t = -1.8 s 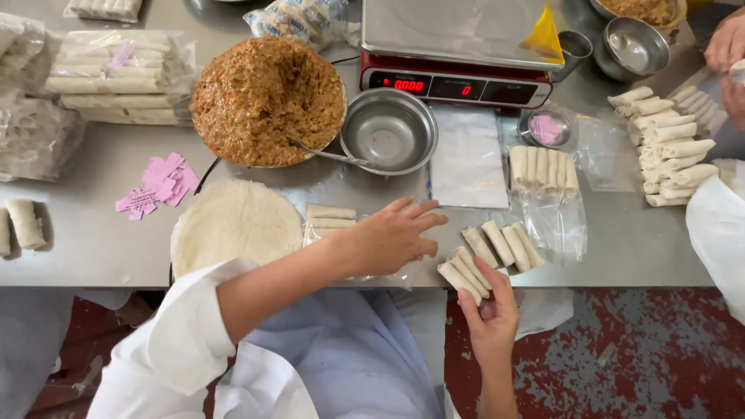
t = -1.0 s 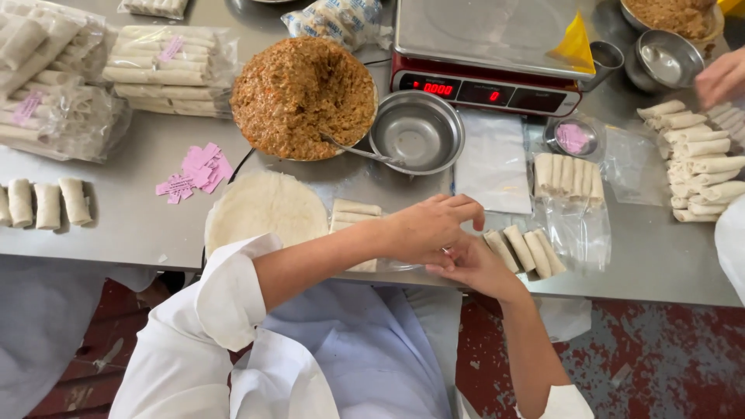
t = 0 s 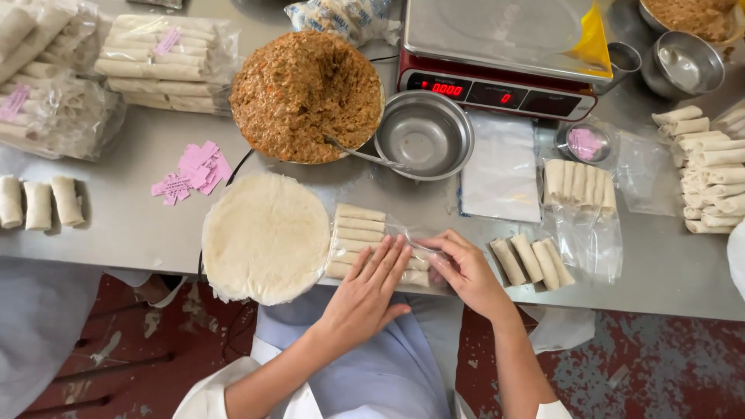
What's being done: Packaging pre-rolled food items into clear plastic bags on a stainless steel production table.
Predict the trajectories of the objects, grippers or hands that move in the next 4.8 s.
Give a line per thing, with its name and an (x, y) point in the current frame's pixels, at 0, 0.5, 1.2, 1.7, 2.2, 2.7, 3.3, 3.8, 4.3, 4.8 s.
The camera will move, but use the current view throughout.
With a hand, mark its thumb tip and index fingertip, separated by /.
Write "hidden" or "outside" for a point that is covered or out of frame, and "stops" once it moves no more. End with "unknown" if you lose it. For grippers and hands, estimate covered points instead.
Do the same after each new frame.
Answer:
left hand: (412, 306)/(410, 249) (413, 309)/(407, 250) (390, 293)/(388, 253) (388, 289)/(391, 256) (391, 286)/(395, 256) (389, 281)/(392, 246) (401, 297)/(396, 255) (405, 303)/(402, 254) (396, 295)/(391, 254) (400, 304)/(404, 262)
right hand: (429, 256)/(414, 243) (423, 259)/(414, 252) (428, 252)/(416, 234) (424, 256)/(414, 246) (429, 270)/(413, 250) (417, 273)/(406, 249) (407, 271)/(398, 248) (423, 273)/(428, 270) (425, 278)/(427, 272) (458, 270)/(471, 244)

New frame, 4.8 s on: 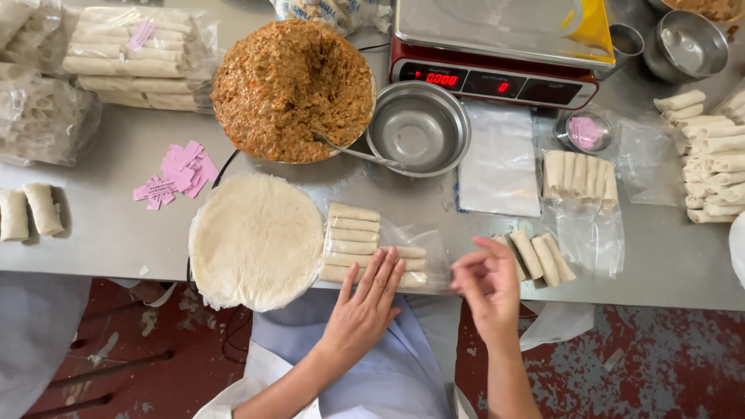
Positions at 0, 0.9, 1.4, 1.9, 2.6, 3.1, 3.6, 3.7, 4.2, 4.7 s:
pale spring roll: (508, 254) (508, 254) (511, 252) (449, 248) (501, 261) (501, 265) stops
pale spring roll: (526, 254) (526, 254) (526, 254) (526, 254) (526, 254) (525, 262) (520, 281) (516, 301) (507, 388) (482, 362)
pale spring roll: (545, 261) (545, 261) (545, 261) (545, 261) (545, 261) (552, 265) (535, 263) (539, 264) (524, 271) (525, 259)
left hand: (399, 303)/(402, 261) (436, 327)/(452, 302) (465, 342)/(477, 339) (394, 298)/(408, 294) (487, 284)/(493, 271) (494, 266)/(527, 229) (512, 279)/(505, 268) (505, 295)/(506, 285) (495, 379)/(506, 374) (484, 355)/(480, 344)
right hand: (458, 269)/(471, 242) (554, 266)/(557, 262) (508, 270)/(515, 252) (451, 255)/(452, 236) (503, 277)/(505, 267) (532, 280)/(557, 263) (530, 282)/(544, 268) (554, 285)/(559, 276) (522, 287)/(530, 281) (510, 290)/(526, 268)

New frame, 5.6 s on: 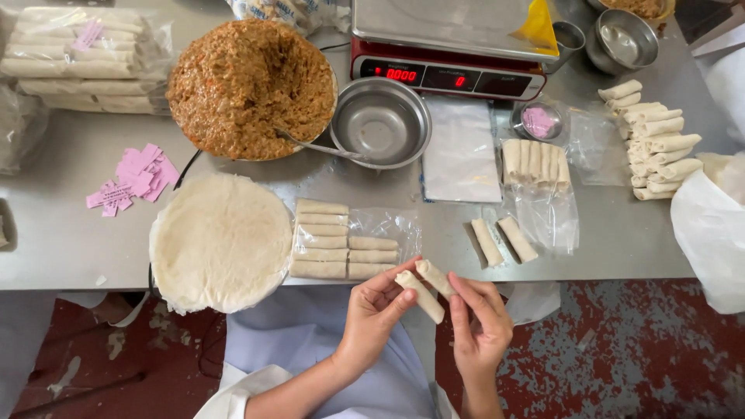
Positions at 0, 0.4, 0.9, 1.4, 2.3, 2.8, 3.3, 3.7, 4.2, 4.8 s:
pale spring roll: (436, 279) (425, 285) (461, 258) (427, 237) (405, 229) (390, 226) (378, 223) (375, 218) (376, 228) (377, 227)
pale spring roll: (420, 297) (412, 295) (453, 267) (423, 248) (400, 240) (388, 237) (372, 233) (370, 227) (377, 238) (379, 239)
left hand: (415, 292)/(418, 260) (411, 287)/(413, 254) (398, 240)/(398, 215) (409, 202)/(396, 210) (401, 201)/(395, 200) (395, 203)/(382, 218) (396, 199)/(393, 213) (381, 190)/(387, 178) (386, 288)/(362, 230) (382, 281)/(362, 228)
right hand: (456, 294)/(453, 277) (433, 307)/(430, 278) (455, 273)/(464, 250) (421, 250)/(429, 227) (400, 244)/(409, 224) (399, 247)/(403, 217) (401, 231)/(394, 225) (378, 233)/(364, 215) (372, 248)/(355, 219) (403, 244)/(392, 219)

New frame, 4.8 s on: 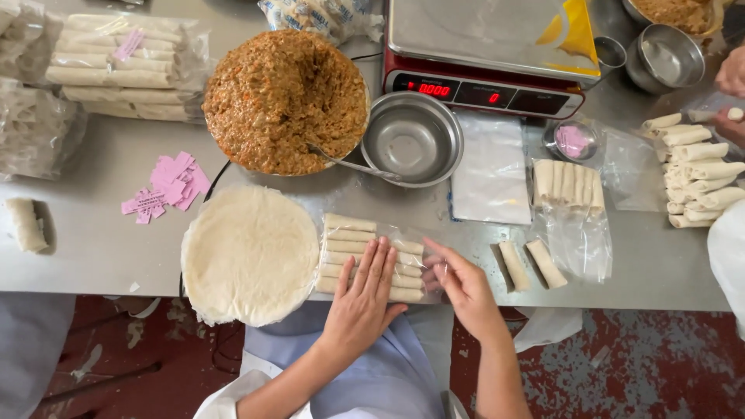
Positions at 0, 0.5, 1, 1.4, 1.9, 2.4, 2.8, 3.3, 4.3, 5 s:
clear plastic bag of spring rolls: (378, 260) (379, 260) (378, 260) (380, 262) (380, 262) (383, 269) (399, 271) (525, 19) (454, 11) (446, 12)
small bunch of spring rolls: (406, 283) (406, 283) (406, 283) (406, 283) (406, 283) (406, 283) (420, 288) hidden hidden hidden
pale spring roll: (513, 265) (513, 265) (484, 275) (441, 250) (430, 242) (407, 241) hidden hidden hidden hidden
left hand: (411, 302)/(394, 249) (411, 302)/(397, 249) (422, 248)/(418, 212) (440, 227)/(422, 239) (443, 221)/(430, 237) (420, 240)/(426, 225) (304, 293)/(321, 275) (305, 307)/(322, 288) (337, 322)/(350, 299) (335, 319)/(348, 296)
right hand: (435, 267)/(424, 239) (436, 286)/(428, 256) (488, 284)/(488, 268) (440, 259)/(449, 248) (444, 248)/(451, 232) (456, 260)/(459, 240) (446, 261)/(438, 253) outside (522, 63)/(517, 62) (482, 22)/(472, 12)

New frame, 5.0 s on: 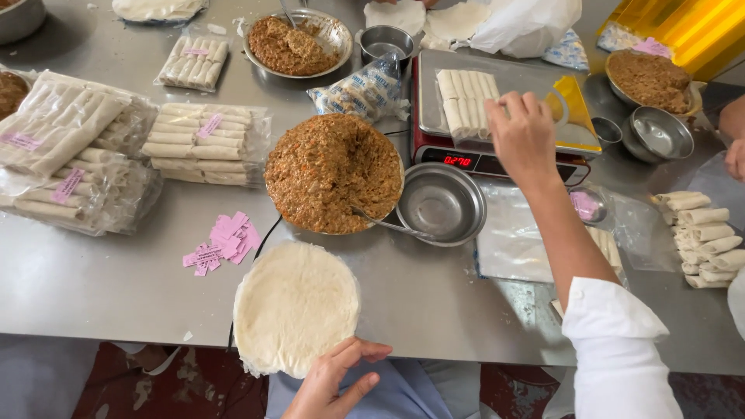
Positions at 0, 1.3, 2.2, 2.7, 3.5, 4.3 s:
clear plastic bag of spring rolls: (470, 107) (427, 317) stops
pale spring roll: hidden hidden hidden (492, 314) (556, 316) (556, 316)
pale spring roll: hidden hidden hidden (491, 324) (552, 326) (552, 326)
pale spring roll: hidden (451, 296) (454, 297) (489, 303) (561, 306) (561, 306)
left hand: (378, 372)/(389, 349) (448, 327)/(434, 278) (449, 341)/(439, 289) (436, 367)/(442, 321) (430, 365)/(429, 325) (411, 350)/(403, 309)
right hand: (499, 114)/(491, 106) (474, 329)/(469, 296) (456, 332)/(454, 292) (503, 336)/(498, 302) (489, 355)/(485, 339) (469, 352)/(454, 326)

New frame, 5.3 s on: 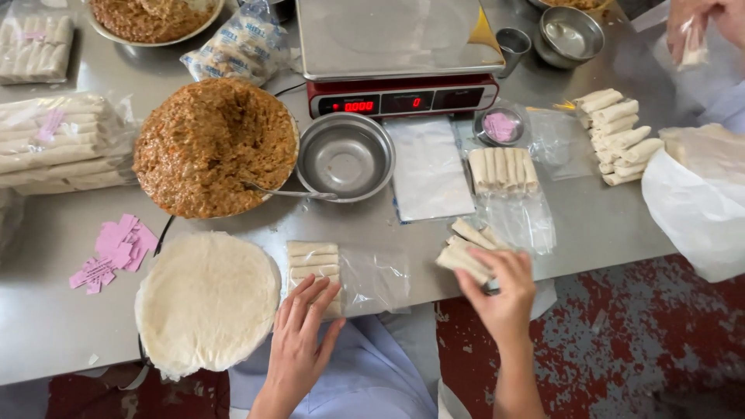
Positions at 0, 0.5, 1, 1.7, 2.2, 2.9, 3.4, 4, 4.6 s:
clear plastic bag of spring rolls: (343, 278) (343, 283) (338, 284) (516, 177) (520, 185) stops
small bunch of spring rolls: (466, 261) (468, 259) (468, 259) (468, 259) (468, 259) (468, 251) (403, 280) (408, 284) (416, 287)
left hand: (340, 318)/(338, 286) (313, 316)/(317, 292) (293, 328)/(299, 305) (315, 321)/(321, 303) (336, 325)/(343, 306) (360, 340)/(370, 325) (392, 300)/(388, 267) (422, 309)/(402, 256) (429, 291)/(421, 253)
right hand: (460, 269)/(474, 250) (485, 277)/(492, 270) (369, 281)/(354, 280) (556, 189)/(535, 177) (481, 234)/(468, 221) (474, 254)/(475, 228) (399, 297)/(404, 266) (422, 279)/(411, 267) (427, 291)/(418, 276)

